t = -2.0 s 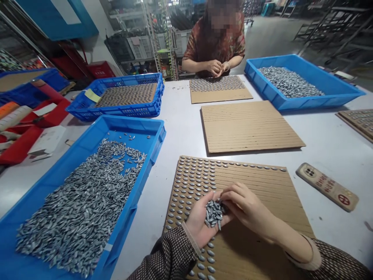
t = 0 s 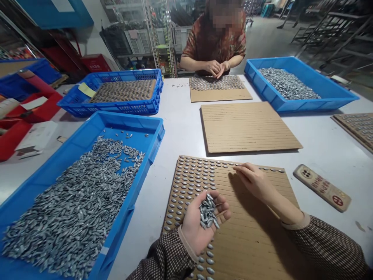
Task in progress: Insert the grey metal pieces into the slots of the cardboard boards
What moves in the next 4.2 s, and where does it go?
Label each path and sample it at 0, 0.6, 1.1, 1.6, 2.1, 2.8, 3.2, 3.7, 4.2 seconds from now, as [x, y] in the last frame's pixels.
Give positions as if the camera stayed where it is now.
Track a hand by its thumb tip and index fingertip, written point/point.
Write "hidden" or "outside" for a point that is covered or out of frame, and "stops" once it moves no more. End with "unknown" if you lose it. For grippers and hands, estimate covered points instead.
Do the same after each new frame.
handful of grey metal pieces: [208, 212] [212, 217] [213, 219] [213, 219] [215, 219] [209, 213] [214, 216] [215, 217] [221, 217]
grey oval metal piece: [234, 169] [231, 167] [231, 167] [231, 166] [230, 166] [240, 184] [239, 168] [237, 166] [240, 168]
left hand: [210, 195]/[219, 198] [215, 201]/[221, 203] [215, 200]/[224, 202] [215, 202]/[224, 202] [218, 201]/[226, 201] [214, 197]/[221, 198] [217, 198]/[223, 202] [217, 198]/[226, 200] [218, 192]/[231, 195]
right hand: [240, 172]/[233, 169] [235, 169]/[231, 171] [235, 170]/[231, 170] [235, 170]/[231, 170] [234, 170]/[229, 169] [243, 187]/[240, 186] [242, 171]/[239, 171] [241, 168]/[237, 170] [235, 203]/[222, 196]

